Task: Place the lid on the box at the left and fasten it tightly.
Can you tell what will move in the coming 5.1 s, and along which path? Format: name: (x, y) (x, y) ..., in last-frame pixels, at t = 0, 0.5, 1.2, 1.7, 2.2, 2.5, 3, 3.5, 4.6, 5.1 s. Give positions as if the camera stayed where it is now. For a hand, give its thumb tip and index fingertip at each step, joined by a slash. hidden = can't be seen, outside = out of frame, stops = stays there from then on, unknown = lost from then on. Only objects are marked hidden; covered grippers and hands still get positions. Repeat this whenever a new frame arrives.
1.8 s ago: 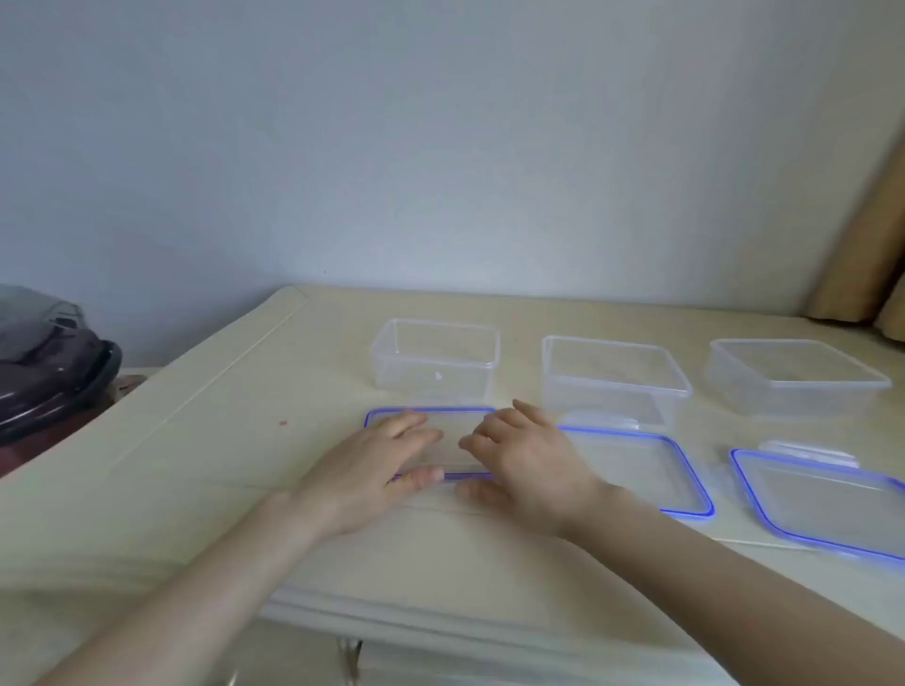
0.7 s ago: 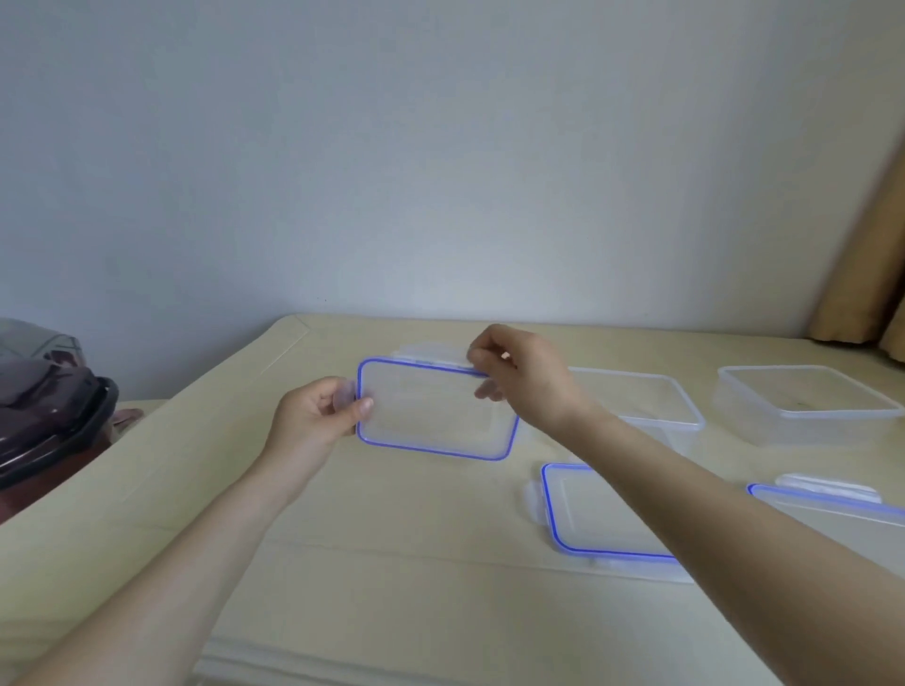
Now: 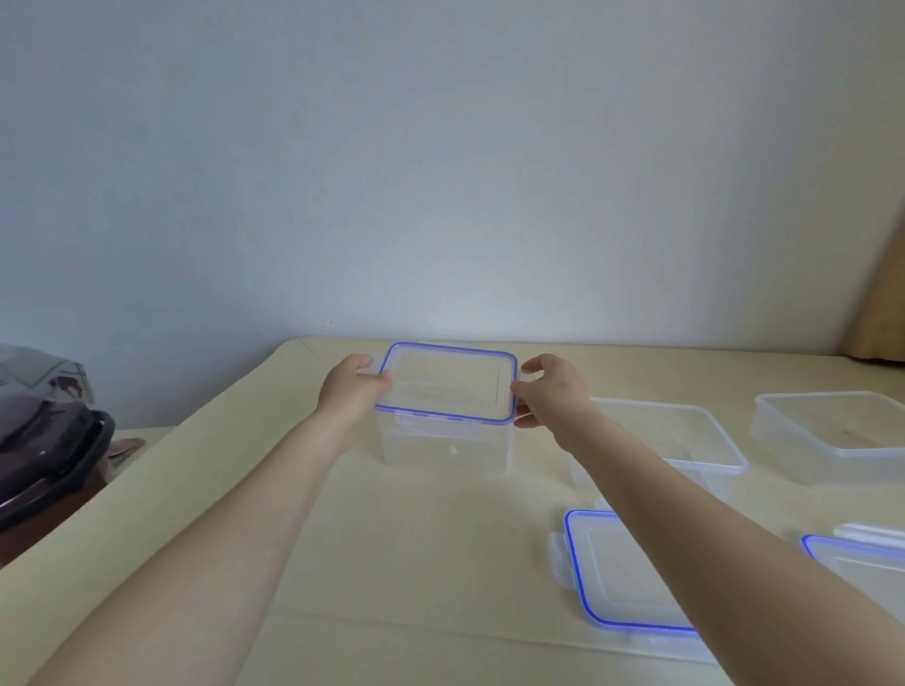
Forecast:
clear lid with blue rim: (448, 382) (454, 406) (449, 425) (449, 442) (446, 443) (446, 443) (447, 445) (450, 438) stops
clear plastic box: (448, 431) (448, 431) (445, 457) (445, 477) (446, 477) (446, 477) (446, 477) (448, 471) (454, 477) (456, 478)
left hand: (387, 370)/(375, 361) (392, 395)/(393, 398) (386, 418)/(376, 408) (376, 430)/(357, 408) (451, 443)/(443, 422) (460, 448)/(444, 425) (469, 457)/(442, 424) (470, 462)/(453, 428) (457, 437)/(449, 412) (457, 438)/(449, 411)
right hand: (521, 389)/(522, 372) (522, 413)/(522, 407) (526, 431)/(524, 424) (519, 437)/(525, 431) (524, 431)/(528, 441) (530, 436)/(532, 438) (523, 432)/(526, 430) (495, 413)/(488, 401) (508, 434)/(522, 457) (512, 442)/(511, 454)

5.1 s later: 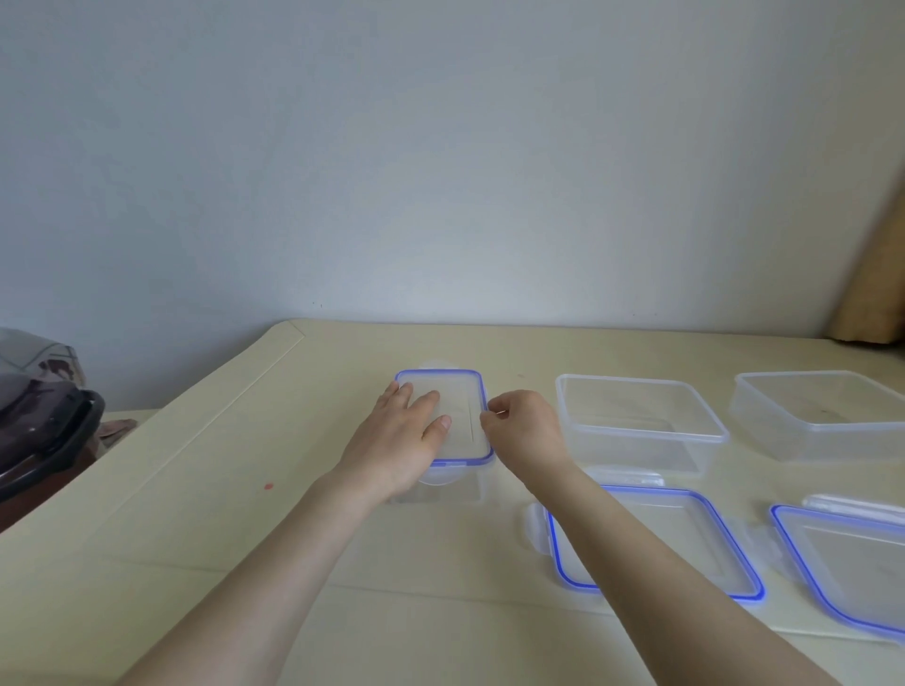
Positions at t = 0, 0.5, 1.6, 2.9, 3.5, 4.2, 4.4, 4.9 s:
left hand: (441, 414)/(434, 389) (450, 417)/(437, 391) (434, 457)/(439, 405) (464, 443)/(424, 402) (465, 447)/(425, 399) (438, 437)/(449, 402) (435, 418)/(444, 399) (443, 421)/(427, 391)
right hand: (495, 418)/(493, 429) (494, 409)/(493, 413) (503, 380)/(504, 379) (517, 407)/(509, 406) (508, 404)/(508, 394) (517, 388)/(514, 397) (520, 397)/(517, 407) (476, 408)/(485, 400)

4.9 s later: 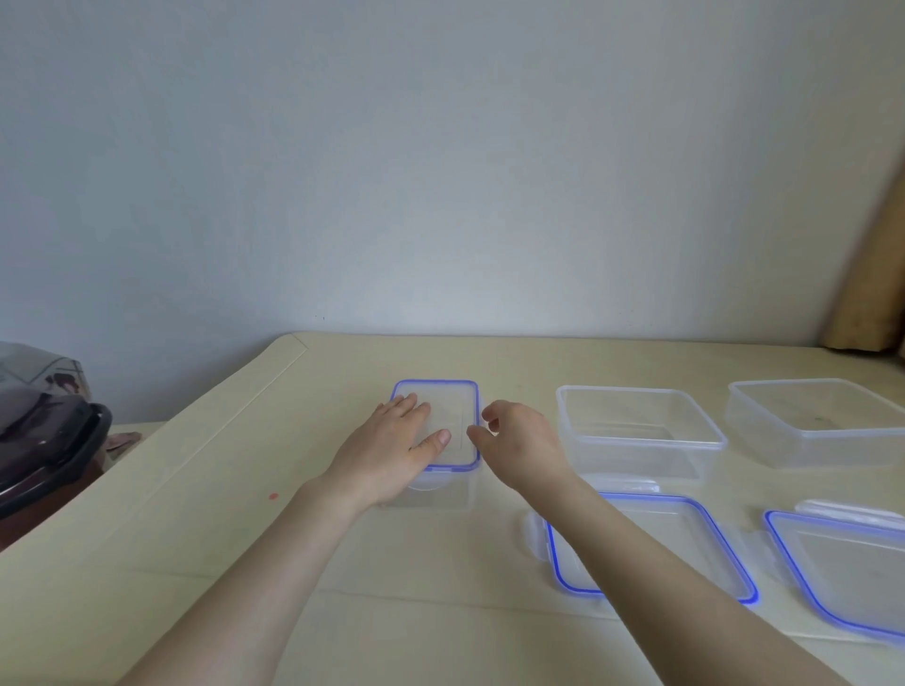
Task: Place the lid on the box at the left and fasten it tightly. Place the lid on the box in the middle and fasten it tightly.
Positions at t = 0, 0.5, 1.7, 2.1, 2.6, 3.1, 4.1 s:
clear lid with blue rim: (433, 423) (434, 423) (421, 410) stops
clear plastic box: (431, 457) (433, 458) (419, 441) stops
clear lid with blue rim: (646, 545) (646, 545) (646, 545) (646, 545) (646, 545) (644, 549) (669, 428)
left hand: (443, 430)/(428, 401) (443, 430)/(426, 397) (425, 410)/(416, 388) (425, 403)/(418, 419) (540, 448)/(538, 444) (559, 482)/(560, 486) (570, 368)/(562, 382)
right hand: (475, 417)/(484, 410) (484, 431)/(490, 431) (465, 417)/(471, 420) (470, 417)/(480, 401) (621, 456)/(621, 454) (707, 494)/(678, 476) (745, 375)/(710, 369)

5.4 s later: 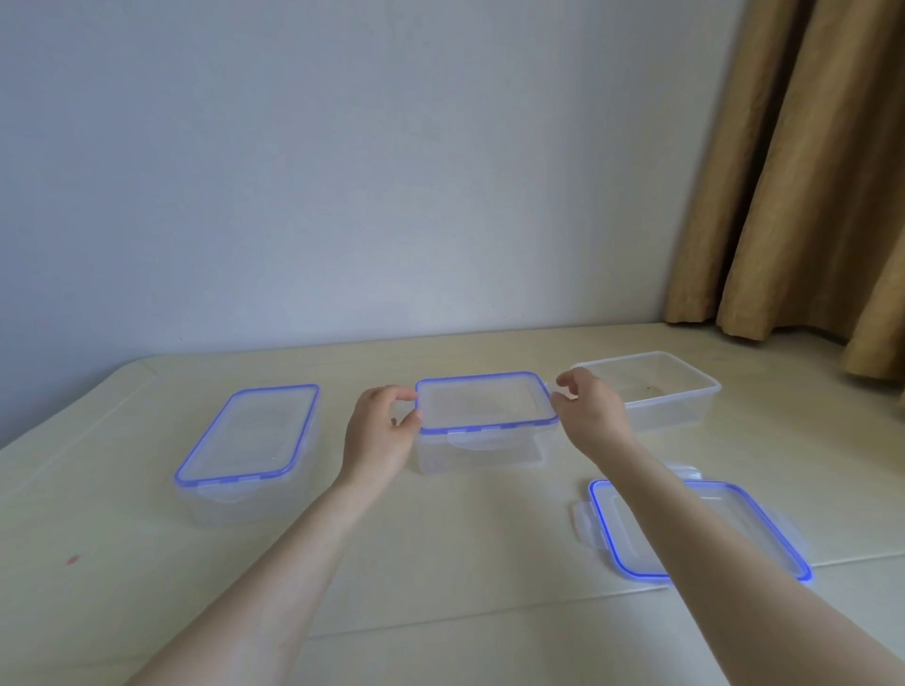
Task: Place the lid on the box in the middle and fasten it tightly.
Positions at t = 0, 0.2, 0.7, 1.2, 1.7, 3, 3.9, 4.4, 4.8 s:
clear lid with blue rim: (484, 402) (478, 401) (455, 424) (453, 433) (455, 432) (452, 435) (454, 434) (455, 434) (438, 437)
clear plastic box: (482, 430) (478, 431) (458, 455) (455, 464) (457, 464) (454, 464) (456, 465) (456, 466) (443, 470)
left hand: (414, 411)/(417, 396) (418, 406)/(408, 392) (376, 422)/(387, 412) (369, 437)/(389, 412) (372, 437)/(383, 409) (453, 431)/(451, 414) (457, 434)/(452, 414) (475, 461)/(464, 423) (450, 434)/(448, 419)
right hand: (557, 390)/(560, 379) (541, 386)/(550, 377) (522, 406)/(526, 397) (513, 418)/(526, 405) (516, 418)/(525, 405) (533, 422)/(536, 446) (534, 425)/(539, 439) (492, 397)/(478, 391) (519, 405)/(508, 415)

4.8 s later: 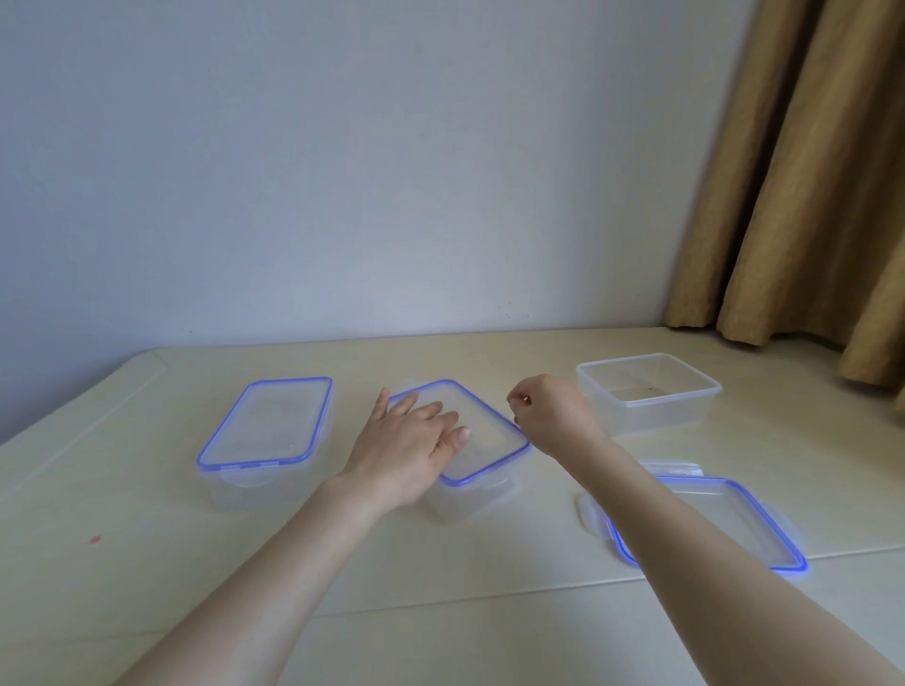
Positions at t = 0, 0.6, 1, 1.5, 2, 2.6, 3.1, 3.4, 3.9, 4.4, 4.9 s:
clear lid with blue rim: (452, 427) (446, 428) (446, 430) (447, 429) (462, 440) (442, 423) stops
clear plastic box: (454, 461) (448, 463) (447, 465) (447, 465) (461, 474) (444, 456) stops
left hand: (463, 425)/(459, 412) (461, 432)/(453, 408) (462, 433)/(454, 407) (466, 435)/(454, 406) (488, 509)/(474, 419) (464, 439)/(449, 448) (455, 443)/(435, 418) (456, 445)/(438, 408) (457, 444)/(438, 407) (464, 455)/(438, 408) (445, 452)/(454, 414)
right hand: (528, 400)/(517, 410) (499, 417)/(492, 425) (496, 420)/(488, 421) (499, 424)/(488, 428) (486, 391)/(470, 377) (506, 398)/(507, 394) (509, 406)/(517, 408) (514, 411)/(515, 422) (511, 413)/(510, 404) (515, 417)/(513, 417) (480, 396)/(475, 387)

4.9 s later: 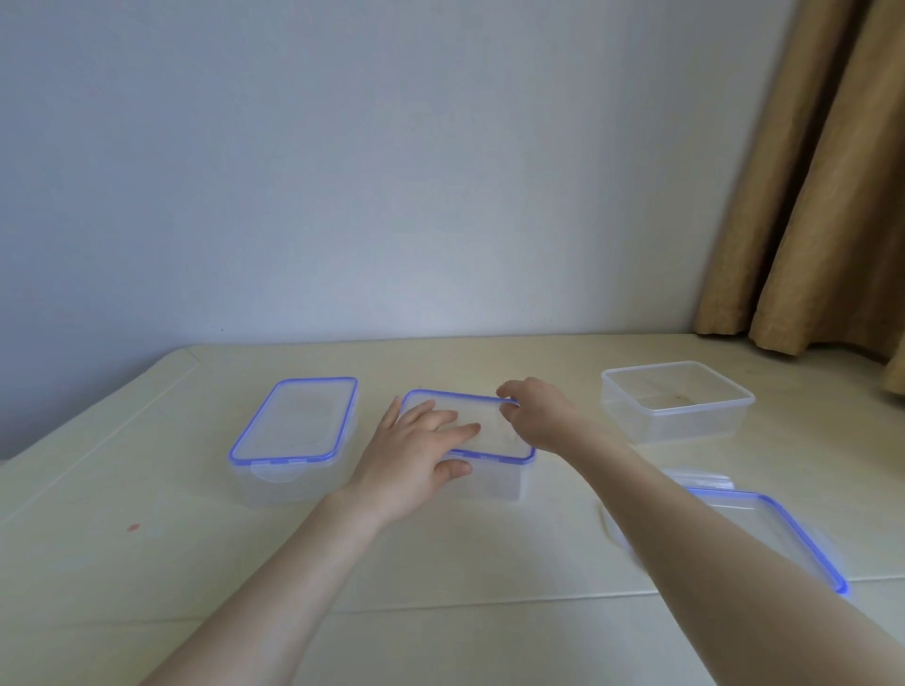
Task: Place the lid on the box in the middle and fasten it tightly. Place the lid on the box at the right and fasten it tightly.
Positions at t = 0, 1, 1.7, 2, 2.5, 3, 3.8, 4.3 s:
clear lid with blue rim: (462, 424) (461, 423) (461, 425) (460, 423) (462, 424) (448, 418) (434, 405) (431, 407)
clear plastic box: (461, 457) (461, 457) (461, 458) (460, 456) (461, 457) (449, 450) (434, 437) (431, 436)
left hand: (468, 456)/(478, 418) (482, 447)/(462, 411) (496, 470)/(462, 411) (496, 481)/(461, 410) (495, 482)/(463, 410) (475, 467)/(453, 403) (460, 445)/(444, 399) (562, 441)/(555, 416)
right hand: (504, 401)/(499, 391) (503, 418)/(515, 407) (518, 438)/(513, 439) (516, 439)/(518, 438) (510, 433)/(508, 432) (489, 430)/(494, 407) (480, 417)/(488, 403) (606, 429)/(596, 420)

